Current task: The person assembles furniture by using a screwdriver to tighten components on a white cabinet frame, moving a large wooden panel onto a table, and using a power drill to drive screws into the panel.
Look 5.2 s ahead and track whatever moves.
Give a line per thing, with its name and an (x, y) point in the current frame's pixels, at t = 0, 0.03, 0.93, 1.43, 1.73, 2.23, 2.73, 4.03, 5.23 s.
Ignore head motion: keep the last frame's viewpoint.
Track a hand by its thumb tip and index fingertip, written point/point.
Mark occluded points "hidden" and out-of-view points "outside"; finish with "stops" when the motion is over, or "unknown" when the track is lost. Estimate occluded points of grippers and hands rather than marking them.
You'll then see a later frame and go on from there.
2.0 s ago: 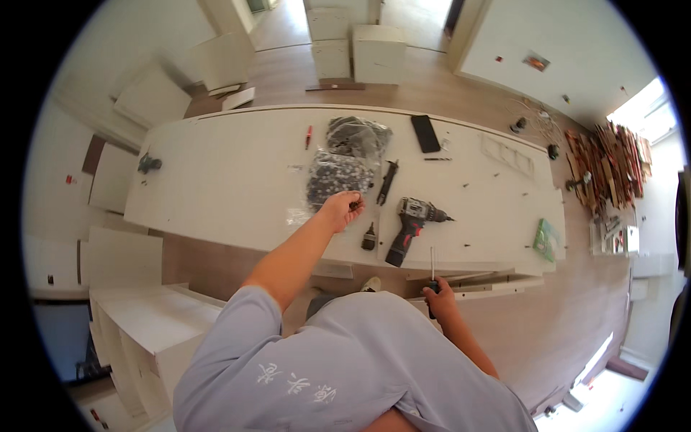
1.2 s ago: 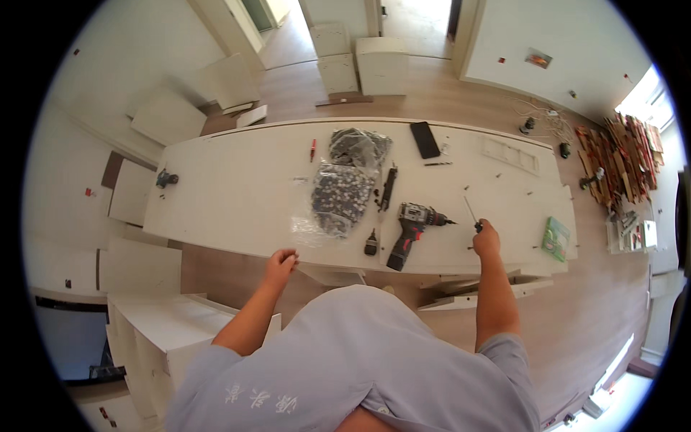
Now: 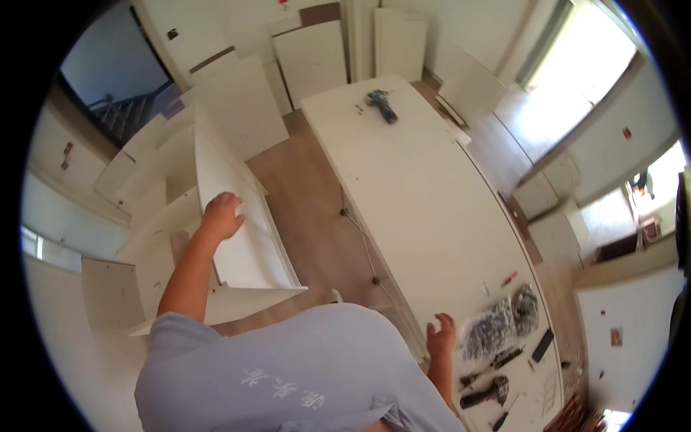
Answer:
white rectangular panel: (312, 60) (312, 60) (312, 60) (312, 60) (312, 60) (312, 60) (312, 60) (309, 45) (318, 54)
left hand: (245, 218)/(241, 204) (240, 223)/(237, 209) (225, 195)/(221, 184) (200, 142)/(191, 128) (200, 113)/(190, 106) (207, 111)/(202, 115) (227, 73)/(223, 77) (285, 42)/(281, 40) (294, 62)/(295, 63)
right hand: (430, 326)/(438, 315) (422, 319)/(429, 309) (402, 202)/(412, 190) (350, 160)/(349, 150) (321, 130)/(320, 124) (313, 109)/(314, 108) (329, 105)/(331, 106) (373, 66)/(375, 69) (359, 44)/(364, 46)

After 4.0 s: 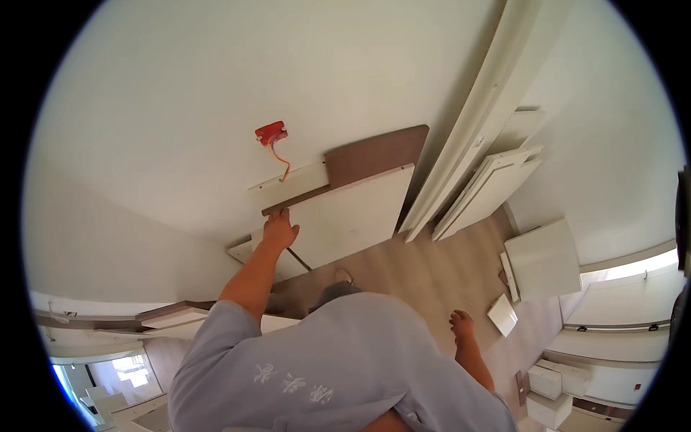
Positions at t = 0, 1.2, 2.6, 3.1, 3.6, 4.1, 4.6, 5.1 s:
large brown notched panel: (369, 159) (369, 159) (370, 219) (370, 213) (396, 190) (482, 201) (534, 230) (522, 266)
white rectangular panel: (343, 218) (364, 265) (374, 262) stops
left hand: (296, 230)/(286, 211) (318, 302)/(318, 293) (284, 266)/(287, 263) (266, 262)/(267, 259) (239, 262)/(240, 250) (297, 234)/(299, 221) (414, 206)/(417, 201) (447, 229)/(447, 228)
right hand: (451, 316)/(451, 313) (440, 244)/(445, 238) (449, 203)/(450, 188) (451, 194)/(458, 178) (513, 169)/(516, 149) (591, 199)/(590, 177) (627, 254)/(627, 239) (600, 312)/(591, 311)

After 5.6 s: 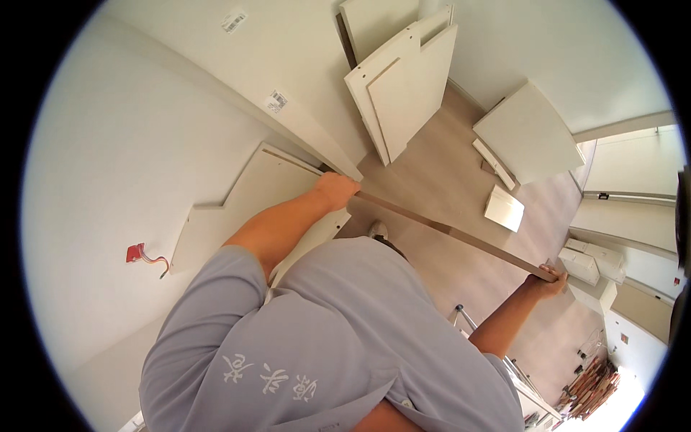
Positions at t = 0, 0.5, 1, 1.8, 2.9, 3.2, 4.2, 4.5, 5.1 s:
large brown notched panel: (443, 229) (438, 236) (445, 231) (410, 232) (427, 273) (434, 267) (448, 287) (462, 283) (462, 275)
white rectangular panel: (315, 235) (315, 235) (309, 223) (288, 210) (284, 182) stops
red driver bit: hidden hidden hidden hidden (456, 384) (456, 384) (456, 384) (456, 384) (453, 370)
left hand: (346, 193)/(349, 193) (349, 203)/(352, 202) (321, 222)/(315, 203) (256, 233)/(251, 227) (312, 237)/(319, 215) (333, 226)/(338, 210) (440, 264)/(456, 246) (454, 269)/(477, 257) (461, 253)/(472, 241)
right hand: (566, 275)/(555, 276) (554, 281)/(545, 282) (555, 270)/(547, 271) (488, 234)/(487, 244) (449, 270)/(451, 274) (434, 287)/(455, 279) (466, 297)/(498, 295) (442, 368)/(448, 372) (432, 383)/(448, 386)

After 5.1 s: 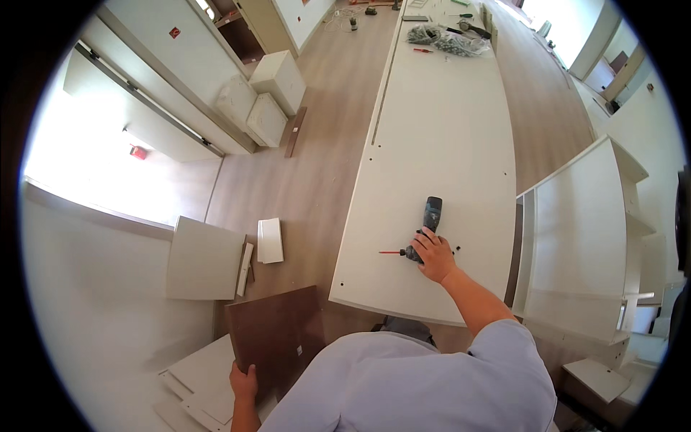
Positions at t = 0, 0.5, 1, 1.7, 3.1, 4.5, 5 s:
large brown notched panel: (278, 338) (278, 335) (281, 334) (280, 332) (270, 349) (302, 353) (275, 355)
blue cordless drill: (425, 231) (450, 111) (449, 75) stops
red driver bit: (389, 253) (421, 111) (427, 75) stops
left hand: (253, 367)/(243, 360) (247, 370)/(237, 364) (257, 369)/(247, 362) (250, 368)/(240, 361) (252, 393)/(256, 388) (321, 409)/(319, 405) (301, 418)/(297, 416)
right hand: (420, 262)/(414, 241) (439, 150)/(446, 133) (453, 266)/(469, 245) (506, 216)/(514, 207) (344, 246)/(350, 256) (287, 281)/(281, 278) (253, 270)/(249, 273)

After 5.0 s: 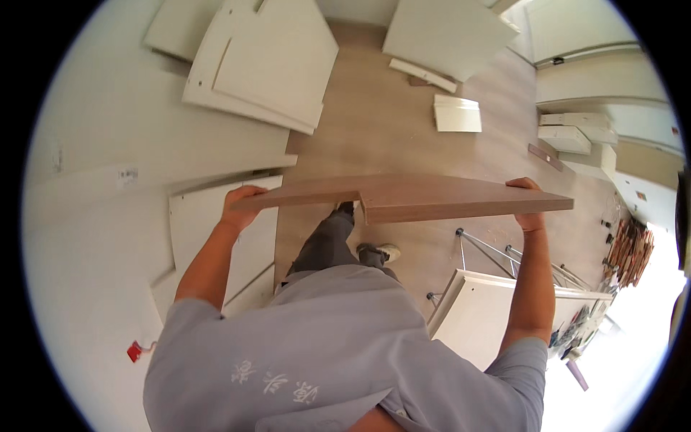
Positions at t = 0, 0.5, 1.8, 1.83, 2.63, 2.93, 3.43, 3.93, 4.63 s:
large brown notched panel: (394, 195) (650, 143) (485, 307) (486, 303) (470, 307) (474, 307) (483, 321) (491, 315) (499, 325)
left hand: (262, 201)/(263, 194) (108, 109)/(128, 41) (536, 263)/(527, 236) (531, 259)/(522, 231) (495, 246)/(488, 226) (490, 231)/(482, 210) (461, 229)/(452, 208) (452, 225)/(440, 221) (440, 219)/(434, 210)

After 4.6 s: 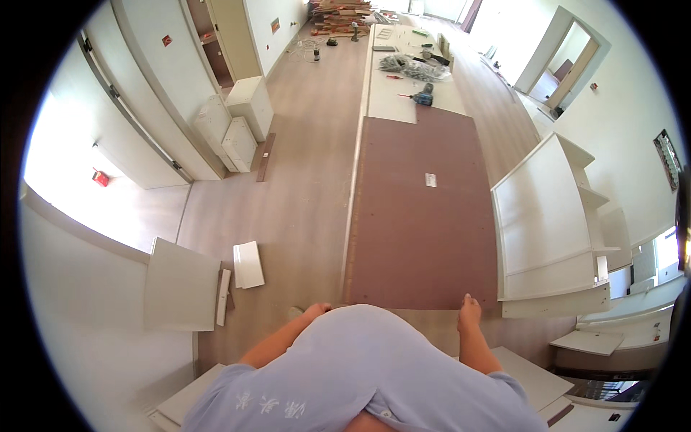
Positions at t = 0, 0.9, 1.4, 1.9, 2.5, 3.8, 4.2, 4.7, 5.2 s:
blue cordless drill: (424, 96) (424, 96) (424, 96) (424, 96) (424, 96) (378, 67) (370, 50) (371, 57) (357, 67)
red driver bit: (404, 95) (404, 95) (404, 95) (404, 95) (404, 95) hidden hidden (386, 73) (393, 76)
left hand: (330, 313)/(327, 314) (236, 278)/(237, 278) (226, 185)/(227, 191) (252, 129)/(250, 132) (292, 92)/(289, 94) (377, 48)/(382, 49) (372, 40)/(380, 43) (384, 55)/(386, 55) (392, 63)/(395, 62)
right hand: (464, 292)/(460, 299) (386, 231)/(386, 229) (369, 136)/(370, 137) (383, 117)/(385, 118) (408, 107)/(412, 109) (388, 62)/(381, 71) (361, 47)/(373, 49) (363, 51)/(371, 55) (349, 61)/(356, 63)

